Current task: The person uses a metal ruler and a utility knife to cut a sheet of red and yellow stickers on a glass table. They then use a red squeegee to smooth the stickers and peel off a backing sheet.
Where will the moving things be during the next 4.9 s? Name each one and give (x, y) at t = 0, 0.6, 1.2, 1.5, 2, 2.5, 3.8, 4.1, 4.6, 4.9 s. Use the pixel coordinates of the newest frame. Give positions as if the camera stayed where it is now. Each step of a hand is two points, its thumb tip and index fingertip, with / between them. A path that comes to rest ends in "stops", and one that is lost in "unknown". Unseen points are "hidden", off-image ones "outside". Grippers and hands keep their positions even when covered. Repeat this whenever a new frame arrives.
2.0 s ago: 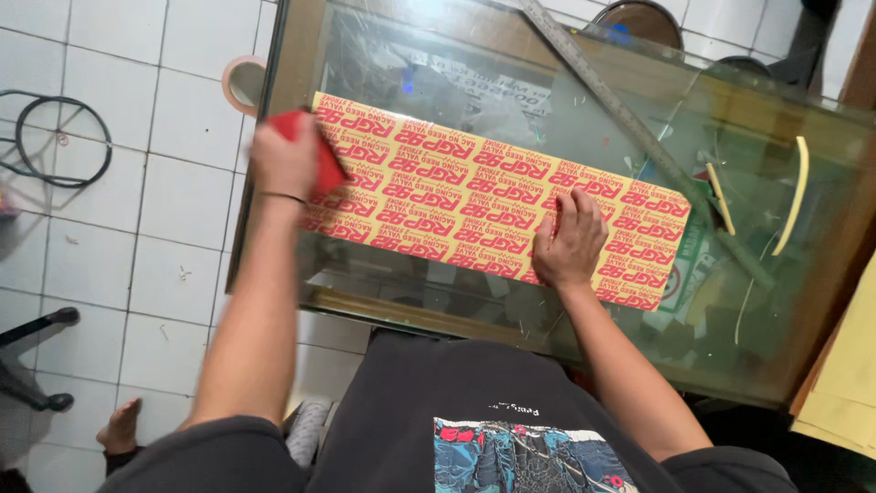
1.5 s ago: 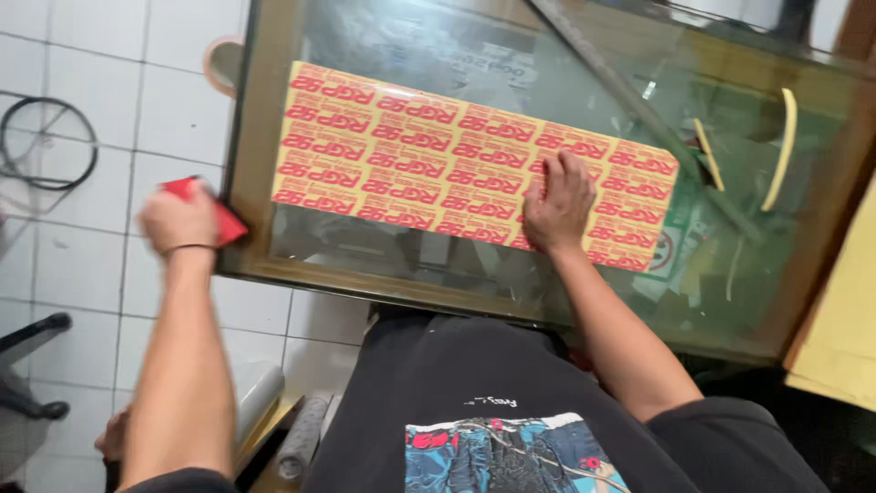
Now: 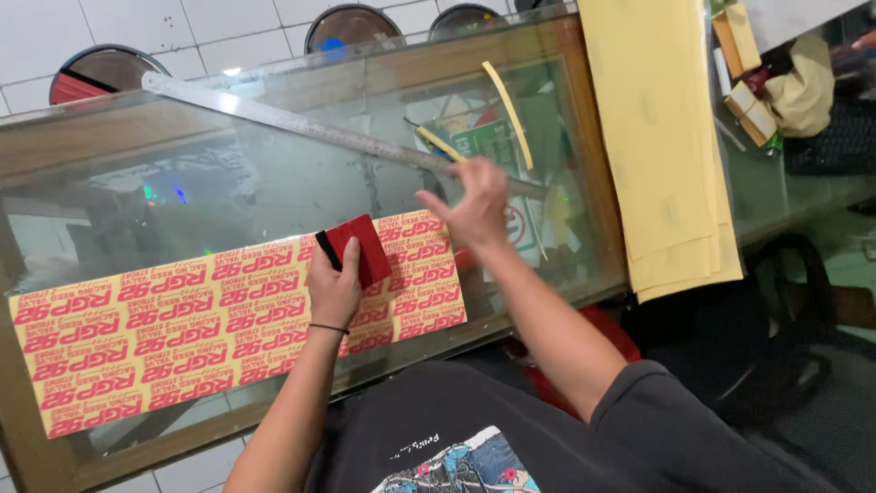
red squeegee with black edge: (356, 252) (379, 243) (399, 162) (378, 189) (403, 205) (410, 207) (422, 254) (425, 249) (405, 272) (360, 303)
yellow utility knife: (438, 142) (438, 142) (365, 100) (346, 115) (376, 136) (384, 137) (438, 193) (438, 189) (390, 209) (322, 246)
yellow paper offcut strip: (512, 114) (442, 123) (424, 147) (407, 44) hidden hidden hidden hidden hidden hidden
thin pale paper sliver: (535, 231) (430, 102) (428, 114) (431, 99) (435, 71) (429, 60) (426, 52) (426, 52) (419, 50) hidden
left hand: (353, 240)/(346, 246) (382, 245)/(374, 249) (381, 124)/(370, 138) (367, 142)/(361, 163) (393, 160)/(386, 183) (406, 161)/(392, 182) (433, 217)/(425, 178) (432, 208)/(424, 166) (400, 223)/(391, 192) (347, 254)/(359, 249)
right hand: (416, 193)/(446, 174) (427, 159)/(427, 148) (432, 158)/(433, 146) (411, 48)/(406, 48) (506, 188)/(525, 177) (446, 78)/(444, 77) (508, 254)/(517, 236) (533, 381)/(550, 404) (418, 87)/(421, 89) (412, 46)/(408, 43)

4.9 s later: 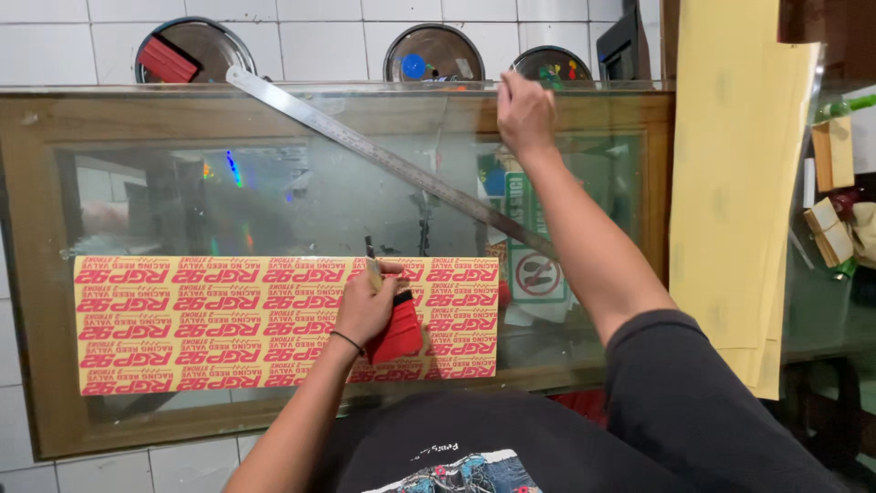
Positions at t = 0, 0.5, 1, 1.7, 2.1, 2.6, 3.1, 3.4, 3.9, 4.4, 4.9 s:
red squeegee with black edge: (394, 329) (380, 343) (370, 342) (341, 367) (368, 375) (501, 274) (377, 321) (409, 288) (542, 263) (541, 254) (541, 254)
red and yellow sticker sheet: (287, 322) (287, 322) (287, 322) (268, 313) (345, 255) (559, 207) (567, 193) stops
red and yellow sticker sheet: (732, 185) (732, 185) (732, 185) (732, 185) (732, 185) (732, 185) (732, 185) (732, 185) (713, 184) (756, 172) (570, 217)
yellow utility knife: (374, 270) (353, 285) (343, 286) (292, 328) (345, 319) (504, 212) (315, 318) (356, 267) (569, 196) (540, 222) (540, 222)
left hand: (392, 278)/(404, 273) (372, 292)/(383, 283) (367, 294)/(375, 281) (308, 327)/(282, 298) (359, 326)/(341, 279) (510, 228)/(491, 231) (345, 312)/(334, 321) (374, 271)/(353, 267) (562, 225)/(566, 200) (694, 180)/(661, 171) (478, 209)/(486, 211)
right hand: (502, 84)/(498, 79) (504, 73)/(529, 70) (475, 51)/outside (375, 307)/(367, 250) (442, 278)/(442, 245) (604, 251)/(624, 234) (370, 316)/(357, 300) (427, 222)/(424, 210) (642, 216)/(641, 217) (693, 218)/(686, 214) (520, 355)/(541, 296)

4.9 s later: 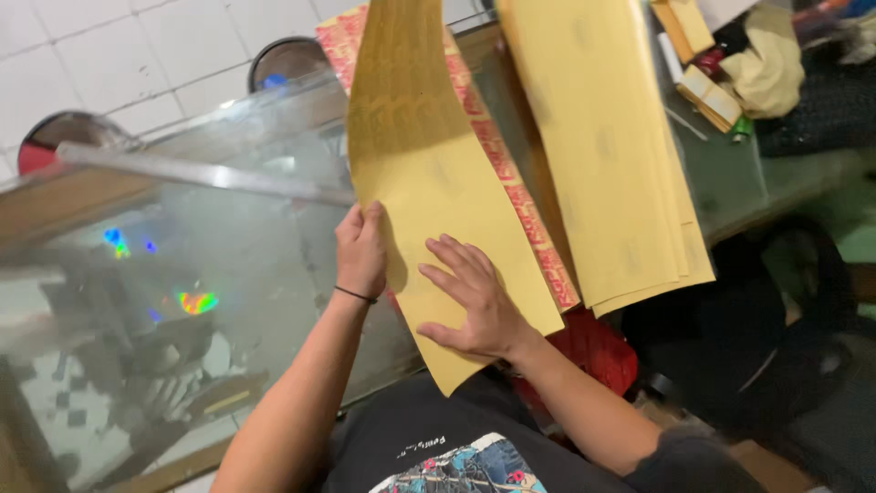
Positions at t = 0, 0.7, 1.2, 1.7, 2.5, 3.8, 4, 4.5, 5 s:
red squeegee with black edge: (450, 229) (450, 229) (450, 229) (450, 229) (450, 229) (374, 275) (234, 357) (295, 300) (331, 229)
red and yellow sticker sheet: (431, 185) outside (5, 451) (37, 370) (155, 365) (180, 356) stops
left hand: (373, 206)/(383, 205) (45, 359)/(24, 348) outside/(57, 341) (66, 371)/(133, 338) (127, 388)/(65, 376) (248, 342)/(228, 316) (212, 362)/(196, 334) (217, 357)/(195, 328) (215, 356)/(184, 324)
right hand: (415, 330)/(419, 267) (234, 464)/(212, 461) (141, 328)/(154, 315) (192, 318)/(167, 304) (370, 272)/(393, 252) (361, 266)/(417, 254) (226, 358)/(242, 347) (293, 303)/(286, 286) (338, 241)/(341, 220)

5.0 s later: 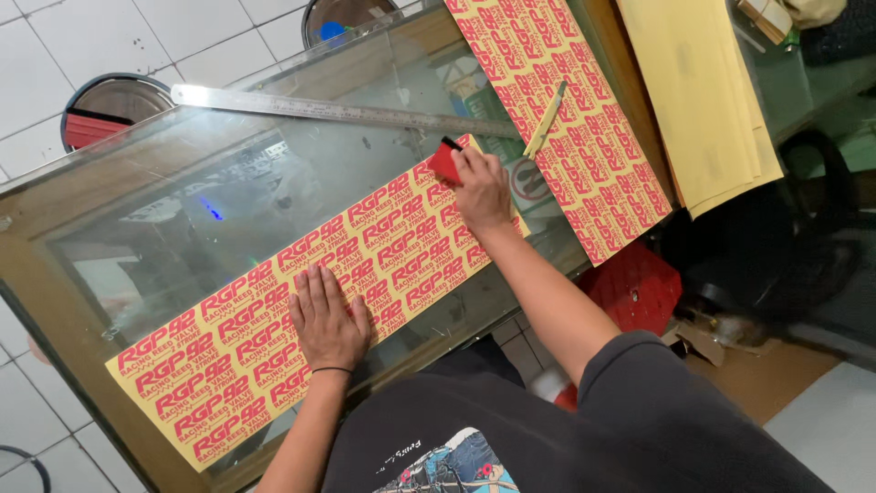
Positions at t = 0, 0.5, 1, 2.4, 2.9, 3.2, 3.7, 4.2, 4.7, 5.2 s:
red squeegee with black edge: (448, 162) (371, 293) (511, 197) (226, 312) (277, 285) (122, 387) (255, 327) (253, 382) (189, 429) (257, 375)
left hand: (359, 297)/(326, 268) (349, 290)/(328, 264) (371, 285)/(342, 273) (219, 303)/(207, 322) (274, 276)/(262, 285) (114, 380)/(100, 401) (260, 320)/(257, 329) (253, 374)/(249, 386) (187, 423)/(181, 443) (219, 427)/(248, 390)
right hand: (452, 175)/(455, 152) (372, 300)/(388, 299) (508, 211)/(510, 200) (491, 240)/(489, 210) (329, 266)/(314, 243) (330, 261)/(320, 241) (288, 286)/(280, 268) (287, 285)/(277, 267) (285, 284)/(277, 267) (269, 397)/(241, 371)

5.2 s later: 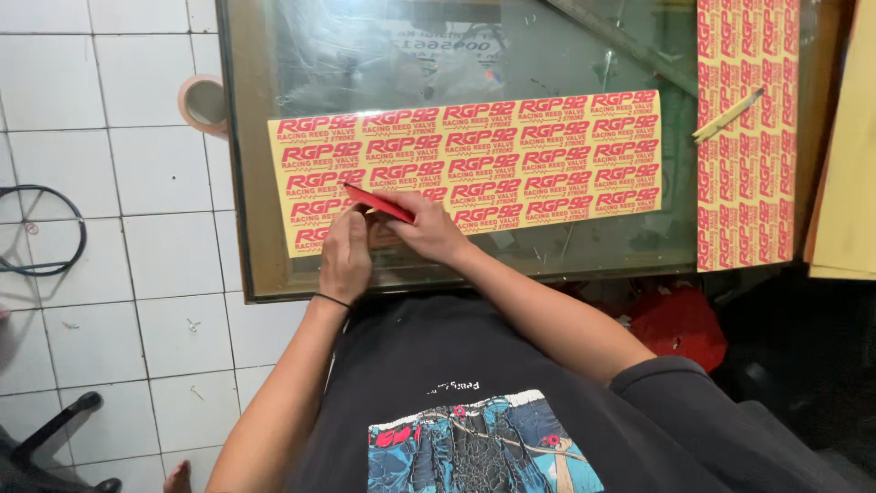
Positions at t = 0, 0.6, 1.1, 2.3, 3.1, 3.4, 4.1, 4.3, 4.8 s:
red squeegee with black edge: (379, 204) (600, 177) (533, 158) (628, 145) (402, 145) (359, 154) (377, 160) (441, 130) (620, 111)
left hand: (355, 214)/(376, 206) (385, 210)/(363, 193) (512, 172)/(509, 126) (512, 169)/(497, 134) (303, 168)/(257, 138) (304, 152)/(260, 133) (293, 134)/(281, 137) (290, 134)/(282, 136) (285, 136)/(282, 141)
right hand: (384, 225)/(373, 190) (585, 187)/(603, 204) (546, 173)/(545, 148) (619, 138)/(624, 149) (396, 139)/(409, 165) (345, 146)/(357, 170) (388, 164)/(372, 147) (452, 141)/(442, 118) (626, 129)/(631, 109)

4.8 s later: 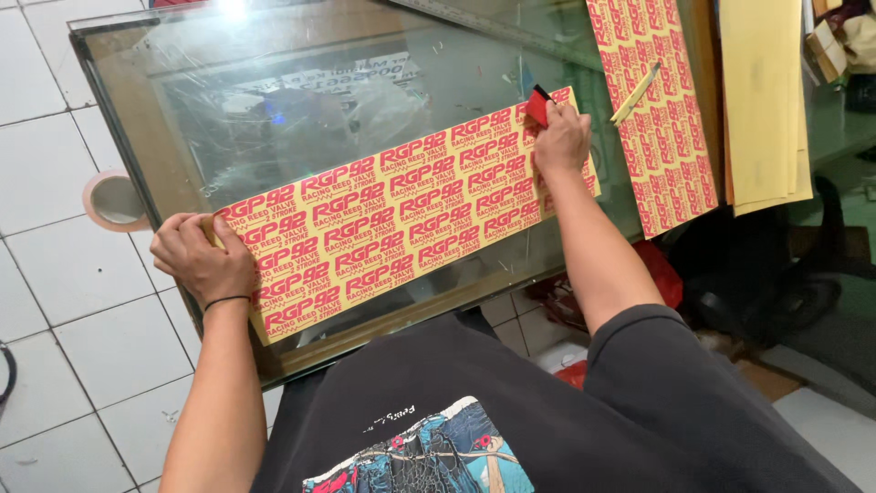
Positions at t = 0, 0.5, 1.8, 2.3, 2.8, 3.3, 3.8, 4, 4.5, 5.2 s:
red squeegee with black edge: (541, 107) (494, 149) (388, 208) (322, 300) (324, 297) (596, 180) (513, 159) (551, 97) (585, 108) (339, 199)
left hand: (216, 224)/(214, 229) (207, 214)/(203, 218) (225, 246)/(208, 221) (227, 246)/(204, 225) (252, 230)/(250, 218) (350, 217)/(336, 199) (468, 188)/(457, 158) (471, 187)/(458, 158) (477, 188)/(456, 160) (264, 273)/(237, 249)
right hand: (550, 124)/(550, 103) (491, 145)/(495, 161) (372, 216)/(387, 213) (318, 311)/(326, 296) (323, 314)/(342, 305) (588, 183)/(604, 183) (521, 177)/(513, 148) (560, 116)/(556, 87) (575, 101)/(573, 113) (324, 198)/(345, 201)

